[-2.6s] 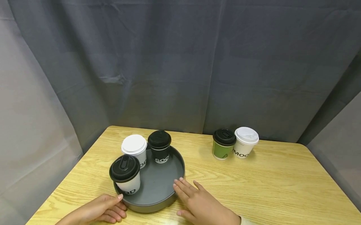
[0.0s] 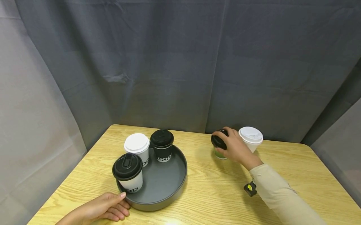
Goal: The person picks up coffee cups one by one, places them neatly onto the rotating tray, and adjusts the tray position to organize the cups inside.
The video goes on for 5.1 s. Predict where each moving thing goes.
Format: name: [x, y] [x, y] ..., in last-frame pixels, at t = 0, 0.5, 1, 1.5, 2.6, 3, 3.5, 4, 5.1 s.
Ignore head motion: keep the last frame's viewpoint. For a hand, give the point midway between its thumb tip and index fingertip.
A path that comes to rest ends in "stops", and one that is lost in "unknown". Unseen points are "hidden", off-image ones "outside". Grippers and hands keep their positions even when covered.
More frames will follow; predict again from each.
green coffee cup with black lid: hidden [217, 144] [192, 151] [166, 170] [152, 181] stops

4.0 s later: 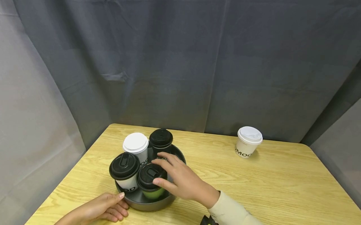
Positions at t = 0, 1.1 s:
left hand: [133, 199] [139, 203]
right hand: [160, 169] [191, 166]

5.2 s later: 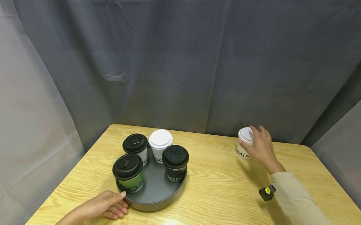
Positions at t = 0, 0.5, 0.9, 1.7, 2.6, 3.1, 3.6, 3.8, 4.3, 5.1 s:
white coffee cup with white lid: [248, 142] [248, 143] [248, 143] [231, 160] [194, 195] [160, 180] [155, 180] stops
right hand: [248, 133] [252, 134] [252, 134] [234, 154] [196, 192] [163, 178] [158, 177] stops

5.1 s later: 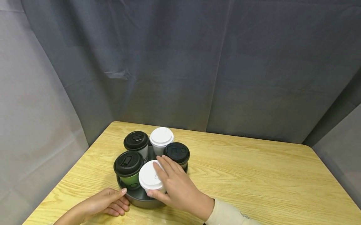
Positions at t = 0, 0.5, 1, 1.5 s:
left hand: [134, 195] [135, 196] [168, 211] [233, 184]
right hand: [157, 175] [161, 175] [214, 158] [270, 150]

